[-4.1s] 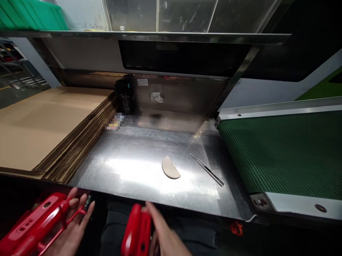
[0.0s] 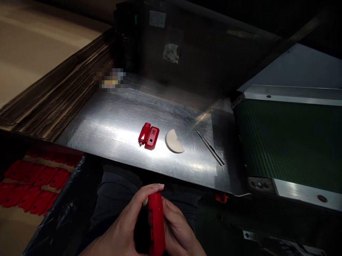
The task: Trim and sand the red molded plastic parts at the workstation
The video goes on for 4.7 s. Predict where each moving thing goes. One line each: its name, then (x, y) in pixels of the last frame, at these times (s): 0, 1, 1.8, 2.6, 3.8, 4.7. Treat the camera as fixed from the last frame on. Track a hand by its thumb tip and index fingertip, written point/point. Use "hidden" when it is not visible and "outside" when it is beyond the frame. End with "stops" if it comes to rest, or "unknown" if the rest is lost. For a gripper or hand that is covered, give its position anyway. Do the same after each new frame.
red molded plastic part: (156, 223) (147, 227) (148, 254) outside outside outside
metal trimming knife: (211, 149) (208, 148) (167, 221) (157, 231) hidden (181, 201)
left hand: outside/(155, 189) outside/(151, 195) outside/(155, 216) outside/(155, 218) outside/(156, 230) outside/(155, 221)

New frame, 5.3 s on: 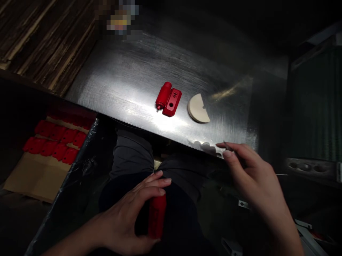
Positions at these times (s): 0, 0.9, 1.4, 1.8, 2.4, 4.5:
red molded plastic part: (157, 216) (143, 140) (146, 138) (147, 137) (147, 136) (153, 158)
metal trimming knife: (227, 147) (243, 130) stops
beige half-round sanding pad: (198, 110) (195, 136) (167, 152) (170, 149) (174, 144) (206, 115)
orange air blow gun: (241, 174) (241, 174) (241, 174) (241, 174) (241, 174) (270, 219)
left hand: (154, 237)/(164, 192) (147, 155)/(136, 121) (159, 156)/(140, 125) (160, 153)/(140, 125) (159, 151)/(140, 124) (148, 153)/(155, 150)
right hand: (223, 149)/(217, 145) (192, 134)/(191, 138) (170, 154)/(167, 154) (172, 152)/(168, 152) (172, 151)/(168, 151) (257, 213)/(243, 204)

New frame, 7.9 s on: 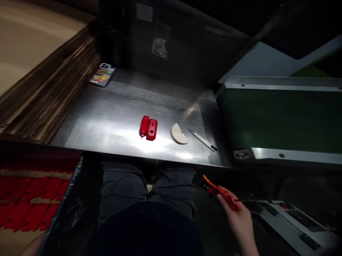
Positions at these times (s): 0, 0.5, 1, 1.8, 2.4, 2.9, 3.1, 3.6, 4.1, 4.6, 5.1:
red molded plastic part: (149, 128) (149, 128) (147, 127) (155, 196) (156, 215) (161, 224) (161, 225) (161, 228) (160, 232) (160, 226) (157, 223)
metal trimming knife: (203, 140) (203, 140) (203, 140) (203, 140) (190, 165) (169, 205) (168, 203) (168, 206) (169, 210) (180, 190) (190, 174)
orange air blow gun: (223, 195) (213, 173) stops
right hand: (219, 192)/(220, 188) (203, 165)/(204, 168) (211, 198)/(201, 197) (191, 149)/(189, 155) unknown

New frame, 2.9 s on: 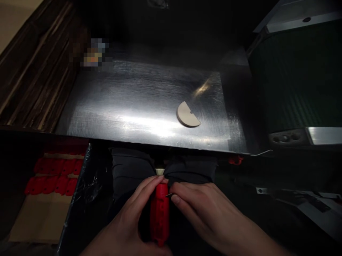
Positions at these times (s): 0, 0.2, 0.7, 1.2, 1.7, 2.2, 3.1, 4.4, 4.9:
red molded plastic part: (160, 213) (160, 213) (160, 216) (159, 219) (160, 213) (158, 209) (136, 152) (142, 134) (143, 134)
metal trimming knife: (169, 195) (168, 192) (168, 196) (167, 202) (182, 181) (196, 163) (215, 117) (235, 123) (235, 123)
beige half-round sanding pad: (187, 116) (187, 116) (187, 116) (187, 116) (187, 116) (187, 116) (187, 116) (163, 135) (164, 133)
left hand: outside/(159, 179) outside/(159, 179) outside/(160, 181) (164, 253)/(161, 186) (165, 239)/(164, 185) (165, 239)/(163, 181) (129, 170)/(132, 133) (156, 140)/(133, 124) (155, 140)/(133, 124)
right hand: (172, 196)/(172, 208) (170, 194)/(170, 205) (171, 199)/(176, 211) (171, 203)/(180, 219) (175, 188)/(183, 206) (185, 162)/(185, 163) (216, 120)/(215, 112) (162, 145)/(162, 145) (162, 145)/(163, 143)

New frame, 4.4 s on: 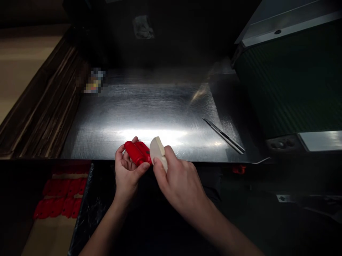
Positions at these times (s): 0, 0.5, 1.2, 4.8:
red molded plastic part: (138, 153) (139, 153) (137, 153) (160, 205)
beige half-round sanding pad: (158, 152) (159, 150) (157, 153) (177, 136)
orange air blow gun: (239, 169) (239, 169) (239, 169) (265, 205)
left hand: (149, 160)/(130, 144) (149, 160)/(129, 144) (144, 160)/(129, 144) (148, 191)/(169, 188)
right hand: (157, 163)/(157, 163) (158, 163)/(159, 160) (160, 161)/(161, 156) (256, 207)/(250, 197)

